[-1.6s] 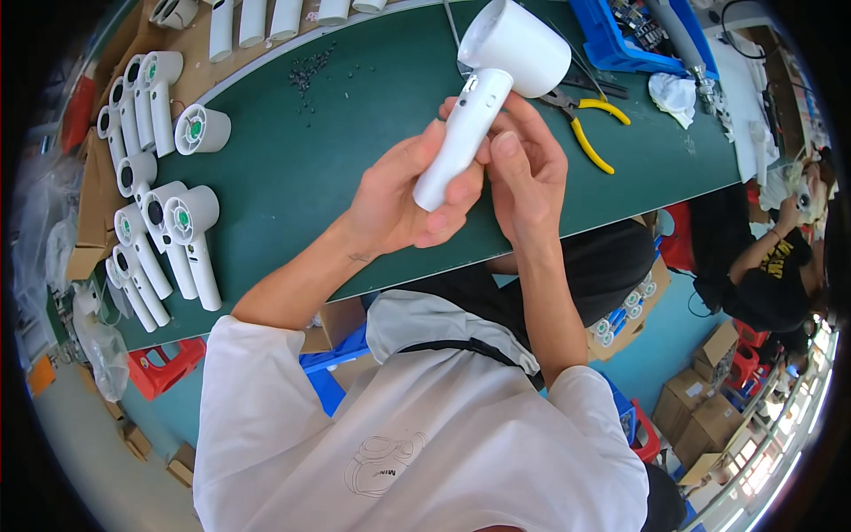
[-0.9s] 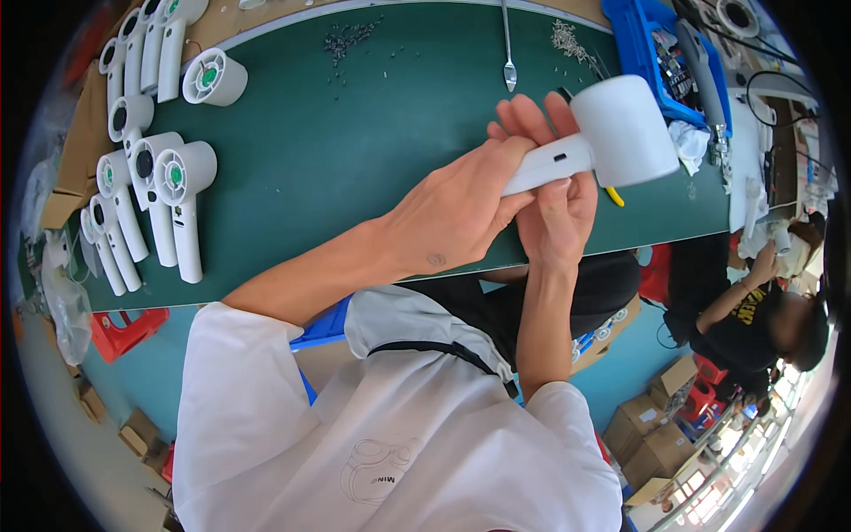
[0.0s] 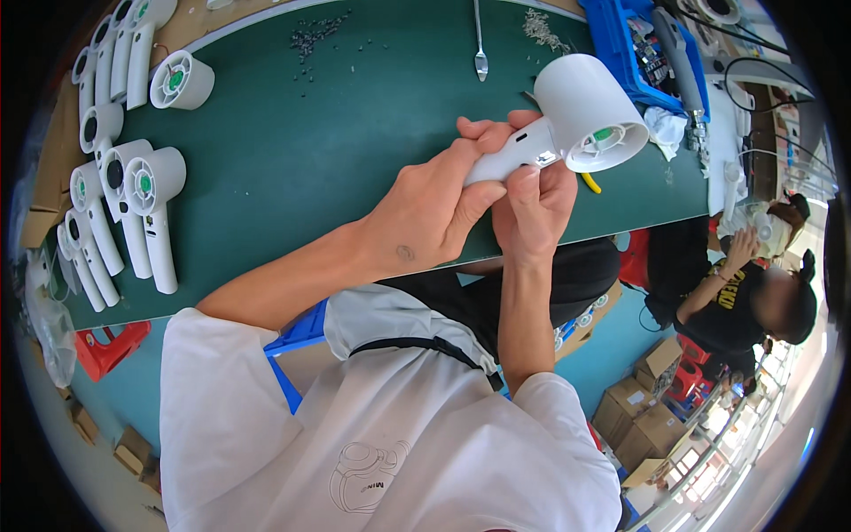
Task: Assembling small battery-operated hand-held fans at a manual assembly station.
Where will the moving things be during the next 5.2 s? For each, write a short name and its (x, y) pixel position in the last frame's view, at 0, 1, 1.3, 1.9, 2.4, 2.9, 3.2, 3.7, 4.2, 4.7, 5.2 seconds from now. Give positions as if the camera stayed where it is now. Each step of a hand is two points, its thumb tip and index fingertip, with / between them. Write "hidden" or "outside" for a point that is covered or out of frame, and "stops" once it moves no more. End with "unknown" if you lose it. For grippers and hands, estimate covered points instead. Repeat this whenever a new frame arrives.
white hand-held fan body with blue battery: (558, 133) (524, 83) (519, 87) (541, 109) (534, 121) (568, 135) (565, 134) (565, 138) (574, 148) stops
white plastic handle cover: (509, 160) (472, 138) (479, 150) (500, 161) (487, 149) (447, 106) (439, 99) (444, 104) (468, 123) (470, 129) (475, 135)
left hand: (496, 191)/(487, 142) (448, 99)/(486, 165) (467, 123)/(494, 180) (490, 147)/(500, 174) (504, 177)/(481, 141) (390, 45)/(498, 108) (386, 43)/(491, 101) (421, 56)/(485, 101) (455, 98)/(473, 117) (475, 124)/(475, 137) (479, 123)/(473, 148)
right hand: (528, 169)/(509, 110) (505, 141)/(504, 88) (513, 143)/(496, 89) (546, 151)/(513, 81) (599, 151)/(581, 76) (634, 153)/(596, 96) (629, 152)/(587, 95) (627, 154)/(581, 93) (637, 161)/(582, 84) unknown

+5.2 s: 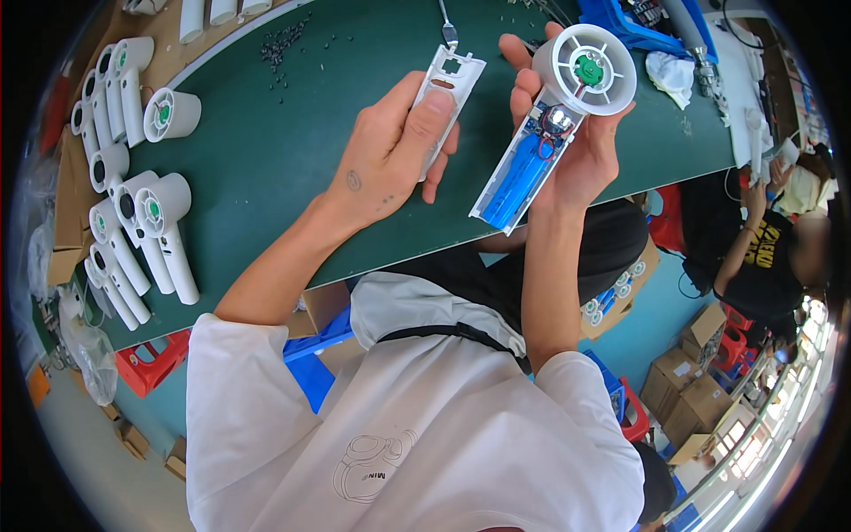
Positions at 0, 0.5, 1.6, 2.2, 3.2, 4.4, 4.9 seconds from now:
white hand-held fan body with blue battery: (566, 110) (567, 113) (526, 97) (540, 87) (519, 89) stops
white plastic handle cover: (443, 106) (401, 76) (378, 80) stops
left hand: (445, 94)/(453, 122) (431, 89)/(399, 70) (473, 144)/(467, 125) (459, 134)/(453, 93) (474, 151)/(482, 104) (464, 142)/(471, 105) (472, 150)/(480, 116)

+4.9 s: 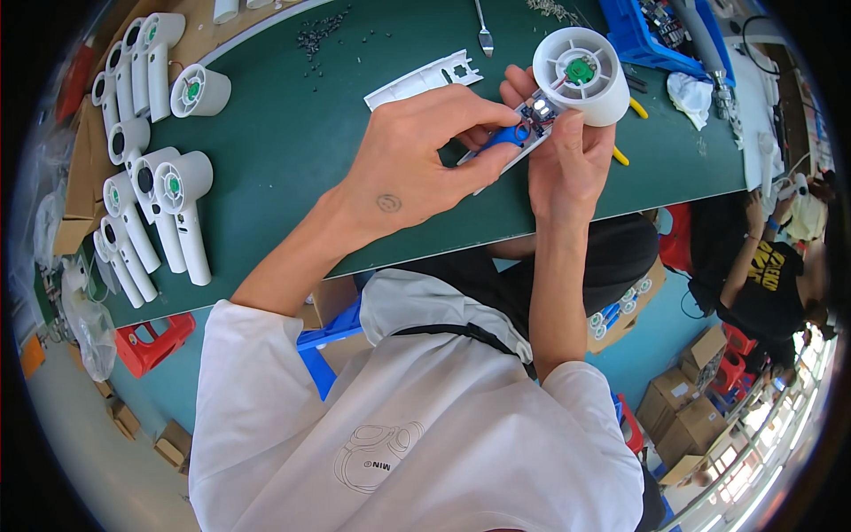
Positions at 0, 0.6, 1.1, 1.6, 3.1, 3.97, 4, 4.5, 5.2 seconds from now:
white hand-held fan body with blue battery: (553, 101) (545, 105) (567, 97) (562, 98) (569, 63) (559, 65) (559, 64) (559, 69) (573, 73)
white plastic handle cover: (422, 80) (422, 80) (422, 80) (422, 80) (472, 83) (490, 101) (490, 101) (495, 102) (470, 70)
left hand: (501, 154)/(513, 122) (505, 157)/(507, 124) (519, 156)/(521, 162) (517, 154)/(519, 138) (478, 94)/(465, 57) (495, 119)/(486, 77) (496, 120)/(487, 77) (501, 128)/(492, 78) (453, 69)/(472, 49)
right hand: (579, 109)/(576, 60) (569, 115)/(569, 55) (596, 133)/(562, 64) (531, 136)/(505, 102) (582, 102)/(543, 61) (543, 106)/(548, 65) (542, 106)/(549, 65) (538, 107)/(543, 63) (563, 106)/(557, 64)

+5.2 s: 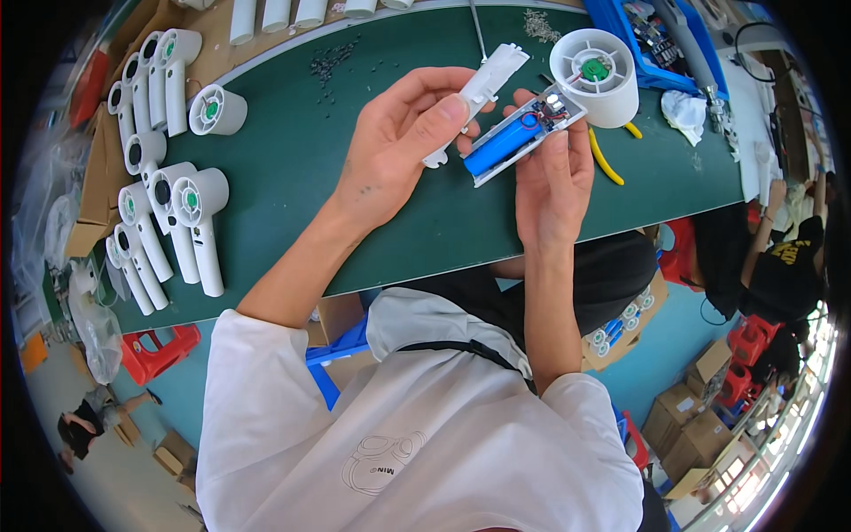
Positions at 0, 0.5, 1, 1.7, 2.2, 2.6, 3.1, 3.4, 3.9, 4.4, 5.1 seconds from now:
white hand-held fan body with blue battery: (568, 100) (568, 99) (573, 99) (575, 103) (571, 101) (563, 108) (544, 128) (529, 115) (651, 259) (618, 266) (559, 266)
white plastic handle cover: (472, 102) (446, 99) (438, 98) (439, 108) (425, 77) outside outside hidden hidden hidden hidden
left hand: (457, 101)/(475, 80) (436, 91)/(477, 73) (410, 94)/(462, 53) (411, 88)/(470, 56) (380, 63)/(443, 49) outside outside outside (629, 197)/(638, 188) (603, 223)/(595, 249) (513, 283)/(521, 261)
right hand: (558, 133)/(553, 91) (561, 132)/(552, 93) (564, 131)/(556, 96) (567, 135)/(558, 96) (561, 134)/(557, 95) (561, 140)/(551, 99) (543, 151)/(529, 116) (536, 148)/(513, 105) (658, 308)/(630, 237) (632, 291)/(614, 256) (569, 283)/(556, 257)

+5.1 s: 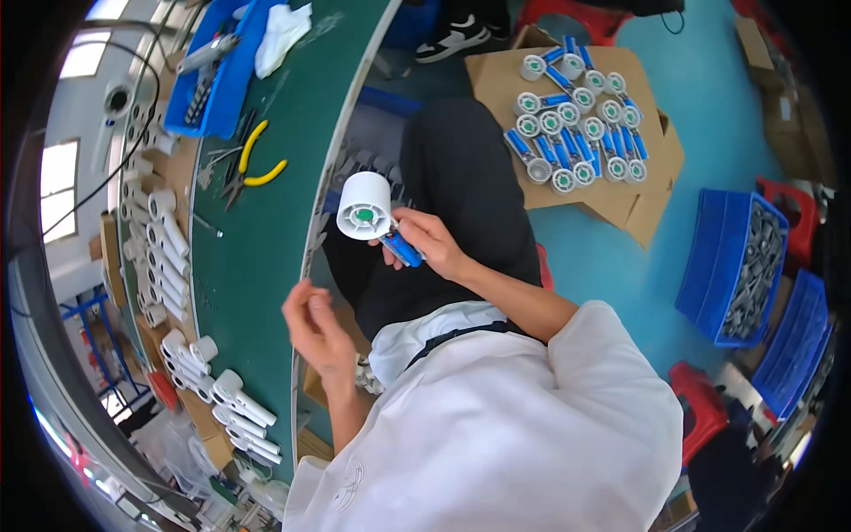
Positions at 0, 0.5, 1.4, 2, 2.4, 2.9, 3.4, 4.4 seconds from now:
white hand-held fan body with blue battery: (379, 226) (431, 189) (287, 274) (215, 323) (232, 300) (221, 295) (213, 307) (213, 342)
left hand: (318, 298)/(310, 281) (337, 272)/(333, 264) (355, 303)/(335, 294) (341, 328)/(334, 323) (271, 333)/(265, 326) (208, 284)/(207, 269) (205, 276)/(218, 257) (210, 266)/(220, 252)
right hand: (402, 222)/(376, 221) (442, 191)/(412, 196) (302, 276)/(277, 275) (222, 324)/(219, 323) (230, 291)/(237, 295) (225, 298)/(234, 304) (218, 318)/(224, 303) unknown

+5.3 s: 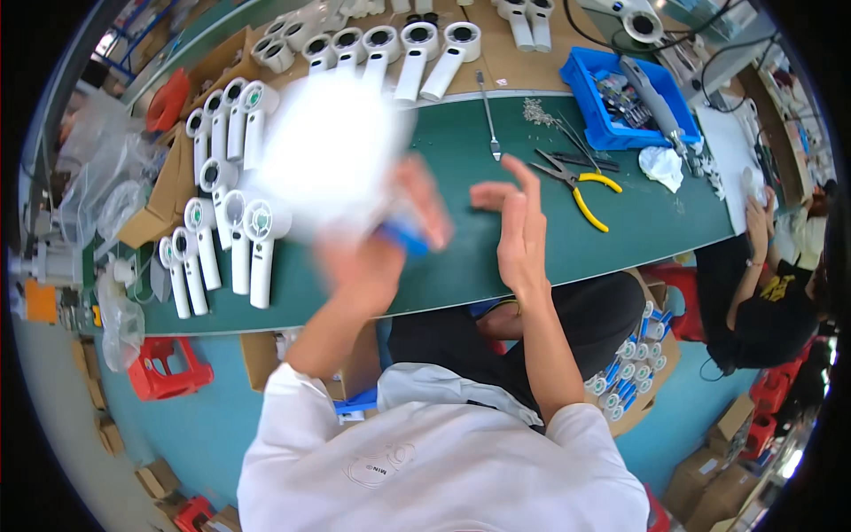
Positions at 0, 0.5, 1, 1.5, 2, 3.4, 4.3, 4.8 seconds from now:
white hand-held fan body with blue battery: (352, 193) (294, 434) (267, 415) (425, 215) (473, 218) (458, 231) stops
left hand: (374, 194)/(400, 178) (231, 531)/(209, 503) outside (441, 225)/(433, 221) (484, 243)/(462, 220) (269, 259)/(247, 244) (252, 287)/(230, 266) (313, 284)/(285, 264)
right hand: (513, 189)/(496, 167) (513, 202)/(497, 189) (518, 200)/(502, 187) (531, 197)/(513, 184) (555, 195)/(553, 177) outside (545, 275)/(527, 239) unknown

